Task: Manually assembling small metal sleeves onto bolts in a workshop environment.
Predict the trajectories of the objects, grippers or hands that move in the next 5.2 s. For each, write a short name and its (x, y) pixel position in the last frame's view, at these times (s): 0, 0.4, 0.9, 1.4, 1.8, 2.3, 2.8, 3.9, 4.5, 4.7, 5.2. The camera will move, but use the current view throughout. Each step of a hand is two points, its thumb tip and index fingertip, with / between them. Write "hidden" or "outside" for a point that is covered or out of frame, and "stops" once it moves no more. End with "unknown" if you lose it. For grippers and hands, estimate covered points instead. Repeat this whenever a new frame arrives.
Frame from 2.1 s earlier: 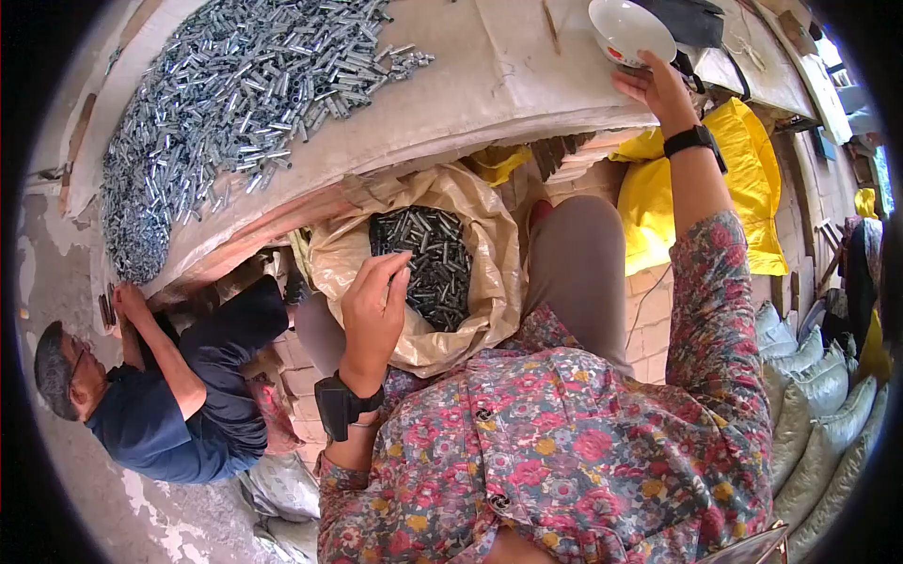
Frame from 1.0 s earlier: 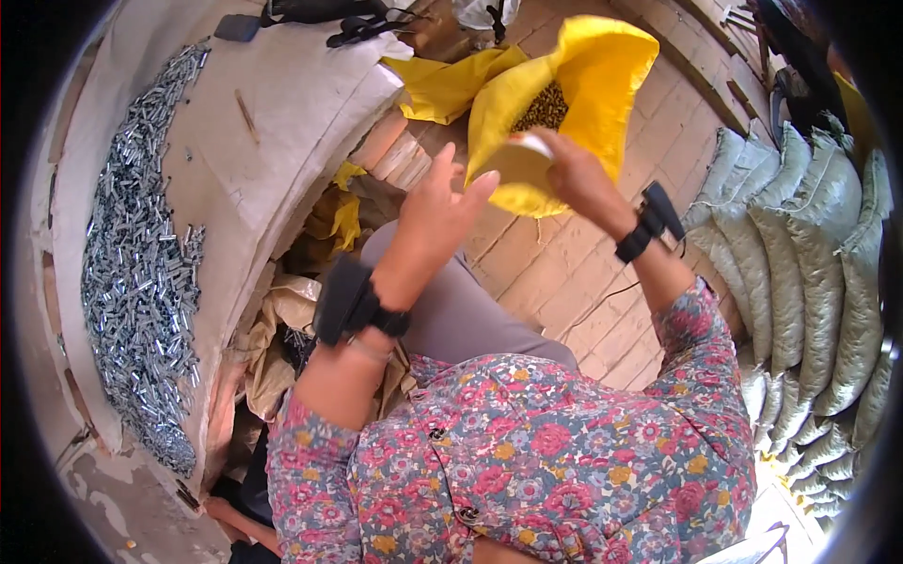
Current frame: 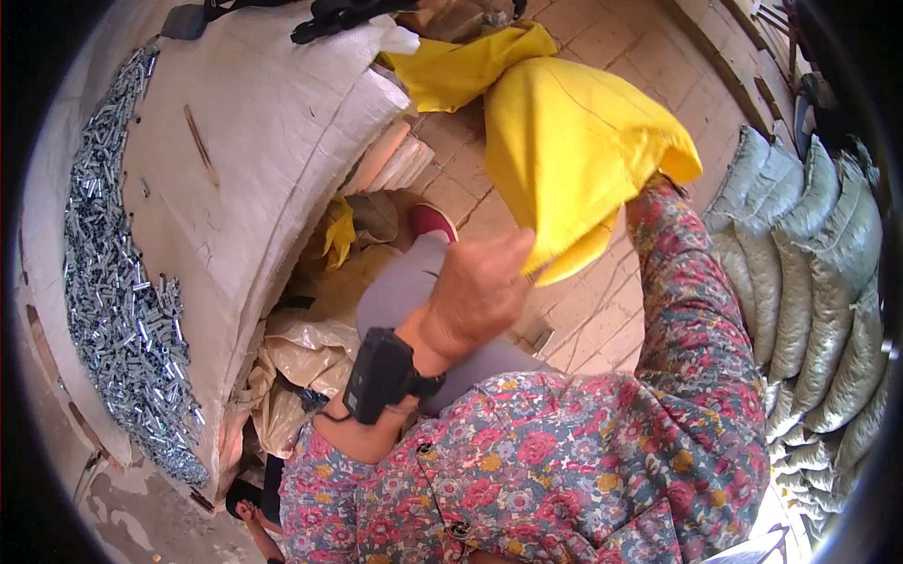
white ceramic bowl: hidden hidden hidden (597, 192) (595, 181) (605, 193) (661, 197) (120, 177) (274, 39) (604, 187) (569, 151)
yellow woven sack: (578, 162) (576, 159) (573, 148) (578, 165) (596, 167) (589, 167) (538, 158) (461, 165) (557, 168) (557, 147) (581, 154)
left hand: (541, 257)/(542, 243) (552, 290)/(552, 279) (557, 267)/(555, 249) (508, 209)/(511, 170) (513, 205)/(520, 184) (508, 195)/(505, 182) (525, 159)/(516, 170) (523, 182)/(512, 159) (475, 173)/(482, 179) (482, 162)/(492, 171) (517, 189)/(527, 183)
right hand: (603, 131)/(599, 114) (627, 163)/(624, 142) (608, 159)/(601, 135) (593, 162)/(581, 137) (612, 191)/(601, 160) (626, 217)/(611, 182) (683, 225)/(660, 185) (142, 143)/(108, 139) (332, 69)/(298, 41) (613, 174)/(589, 140) (578, 143)/(576, 117)

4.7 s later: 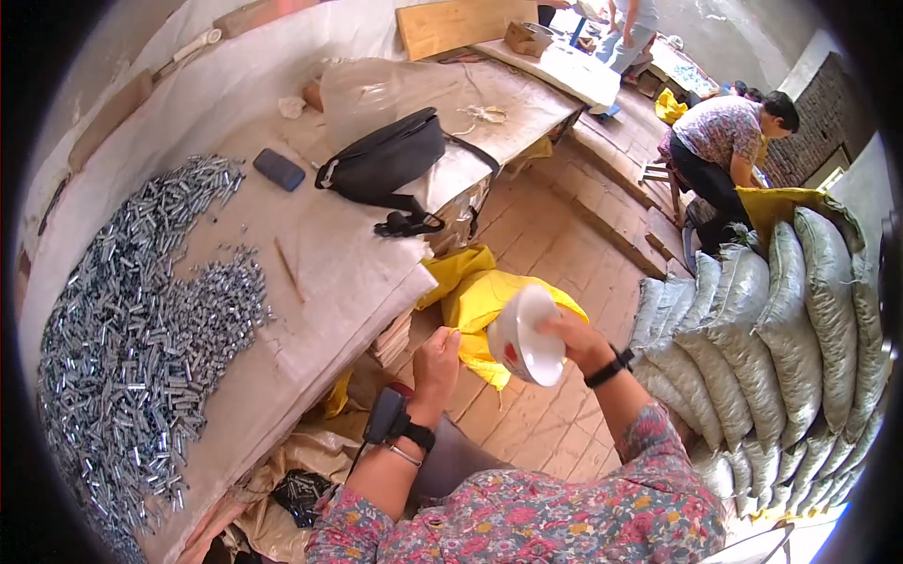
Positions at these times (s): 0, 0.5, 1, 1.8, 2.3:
white ceramic bowl: (528, 336) (503, 333) hidden hidden hidden
left hand: (454, 332)/(459, 340) (478, 343)/(482, 343) (487, 355)/(489, 351) (492, 366)/(494, 357) (512, 351)/(516, 349)
right hand: (531, 326)/(515, 311) (508, 326)/(505, 308) (496, 331)/(495, 310) (510, 336)/(508, 320) (514, 342)/(504, 331)

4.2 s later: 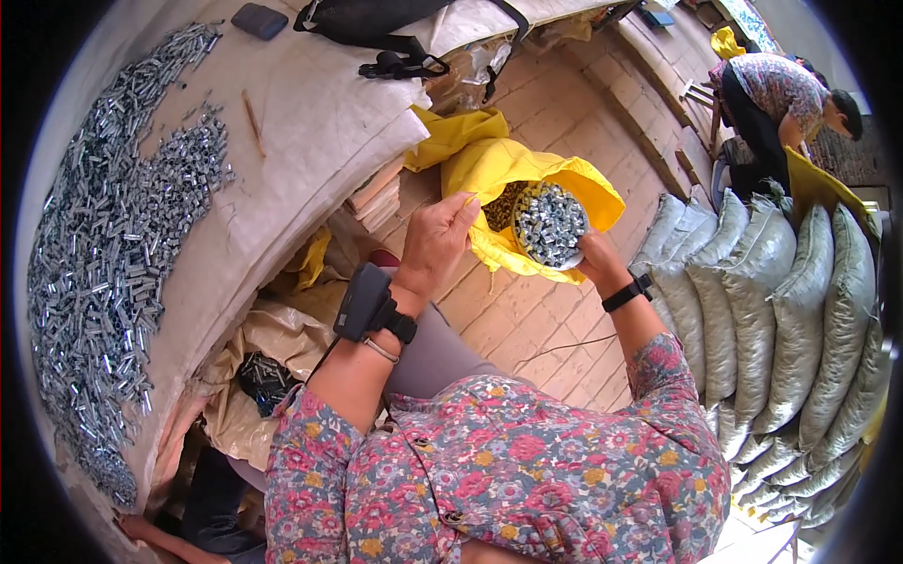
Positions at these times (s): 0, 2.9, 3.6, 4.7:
white ceramic bowl: (550, 226) hidden hidden (527, 221)
yellow woven sack: (525, 204) (516, 193) (491, 198) (511, 186)
left hand: (476, 202)/(478, 203) (497, 225)/(501, 226) (521, 229)/(523, 225) (483, 216)/(489, 217)
right hand: (558, 230)/(550, 211) (519, 201)/(516, 196) (385, 216)/(377, 212) (530, 216)/(522, 205)

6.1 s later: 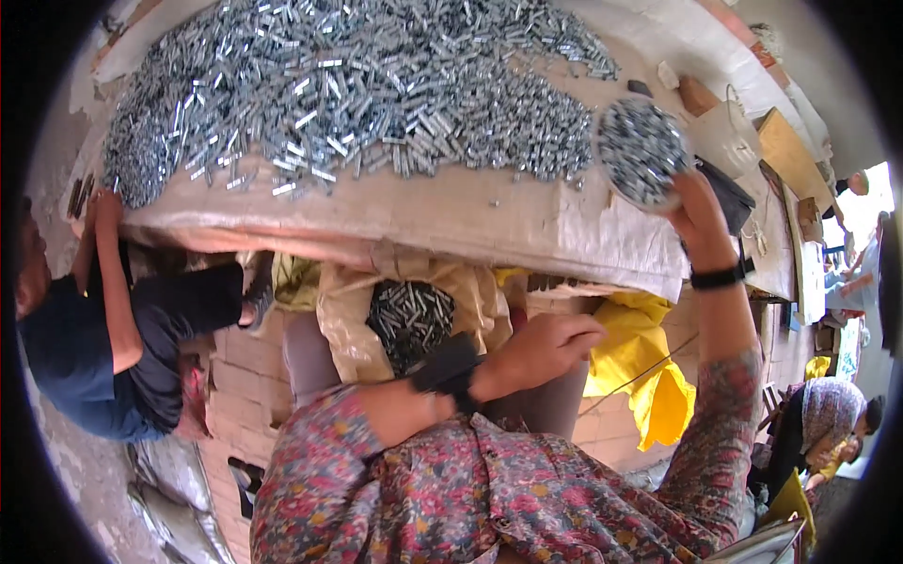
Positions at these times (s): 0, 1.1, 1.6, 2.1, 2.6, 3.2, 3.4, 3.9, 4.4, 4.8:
white ceramic bowl: (642, 154) (695, 262) (651, 405) (618, 413) (642, 381) hidden hidden hidden hidden hidden
left hand: (592, 337)/(596, 332) (356, 305)/(359, 296) (359, 315)/(363, 306) (366, 317)/(368, 309) (366, 319)/(369, 311) (361, 313)/(363, 305) (361, 309)/(364, 302) (340, 310)/(342, 301) (320, 310)/(296, 284) (337, 300)/(336, 288)
right hand: (668, 178)/(654, 165) (701, 279)/(698, 262) (653, 424)/(653, 412) (637, 421)/(637, 406) (664, 381)/(682, 357) (674, 425)/(700, 419) (650, 430)/(660, 425) (637, 393)/(649, 394) (650, 381)/(649, 374) (605, 362)/(604, 349)

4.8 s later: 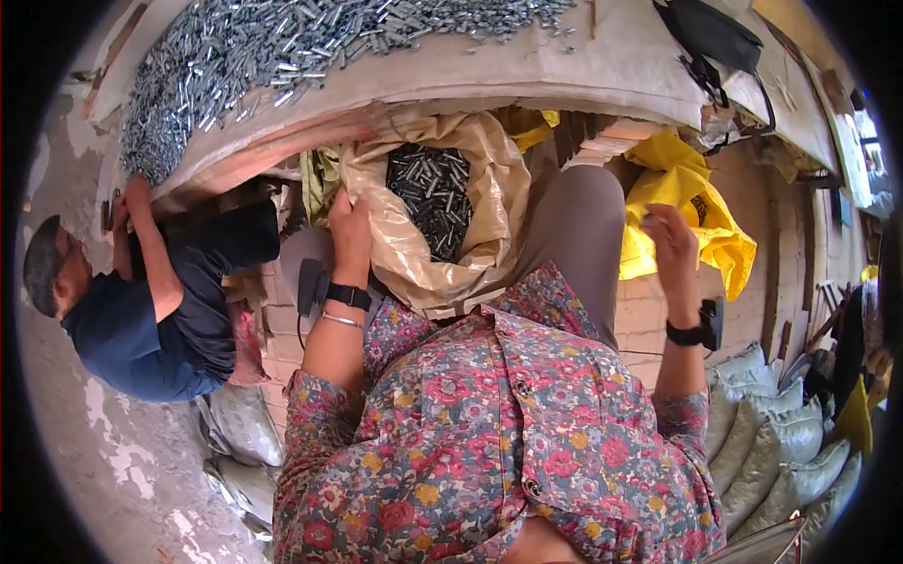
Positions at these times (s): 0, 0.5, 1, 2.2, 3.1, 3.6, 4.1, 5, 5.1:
metal anchor sleeve: hidden hidden hidden (401, 46) (395, 54) (389, 47) (400, 48) (415, 75) (416, 76)
small metal cone nut: hidden hidden hidden (500, 65) (441, 57) (432, 60) (453, 63) (429, 72) (429, 74)
left hand: (365, 194)/(364, 184) (373, 233)/(380, 221) (386, 204)/(388, 200) (407, 52)/(397, 46) (396, 56)/(389, 48) (388, 58)/(384, 42) (410, 53)/(402, 41) (400, 76)/(411, 75) (400, 77)/(410, 76)
right hand: (655, 220)/(652, 205) (606, 216)/(599, 195) (588, 160)/(580, 151) (504, 65)/(506, 63) (453, 62)/(443, 51) (446, 67)/(436, 54) (459, 69)/(453, 57) (433, 76)/(425, 68) (433, 76)/(424, 70)

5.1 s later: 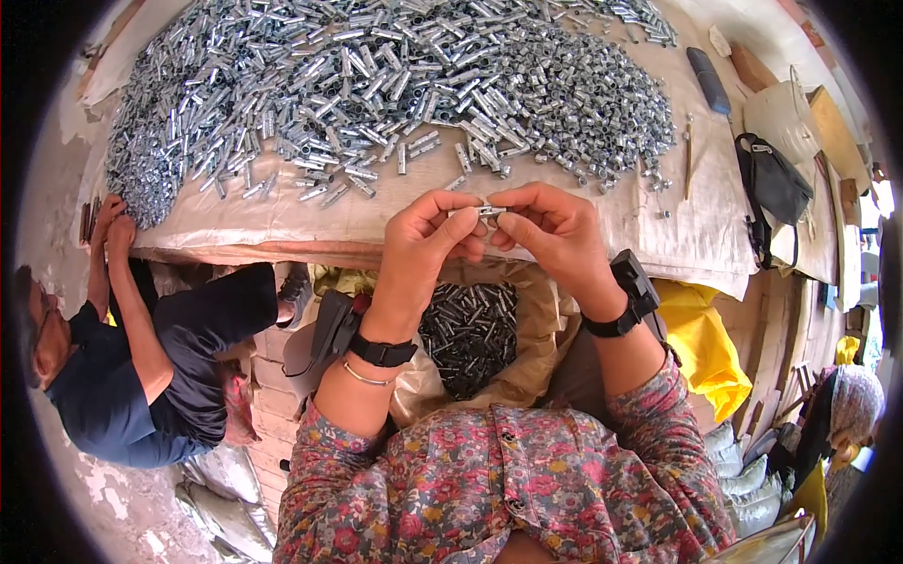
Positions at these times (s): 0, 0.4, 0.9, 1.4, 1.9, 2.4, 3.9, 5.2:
metal anchor sleeve: (485, 211) (471, 222) (477, 268) hidden hidden hidden hidden hidden
small metal cone nut: (501, 211) (496, 221) (491, 277) hidden hidden hidden hidden hidden
metal anchor sleeve: (454, 183) (454, 183) (454, 183) (451, 186) (484, 216) (485, 220) hidden hidden
small metal cone nut: hidden hidden (509, 170) (517, 175) (502, 211) (501, 218) hidden hidden
metal anchor sleeve: (463, 158) (463, 158) (463, 158) (463, 158) (463, 158) (463, 158) (462, 173) (490, 217)
small metal cone nut: hidden hidden hidden hidden hidden hidden (553, 197) (503, 219)
left hand: (467, 211)/(476, 205) (468, 222)/(473, 213) (476, 259)/(475, 256) (451, 195)/(447, 183) (469, 216)/(475, 213) (471, 221)/(475, 214) (455, 193)/(460, 162) (476, 216)/(484, 208)
right hand: (506, 218)/(494, 203) (501, 226)/(492, 212) (508, 188)/(512, 180) (521, 183)/(523, 168) (509, 219)/(499, 204) (505, 225)/(499, 213) (557, 201)/(558, 191) (514, 227)/(510, 211)

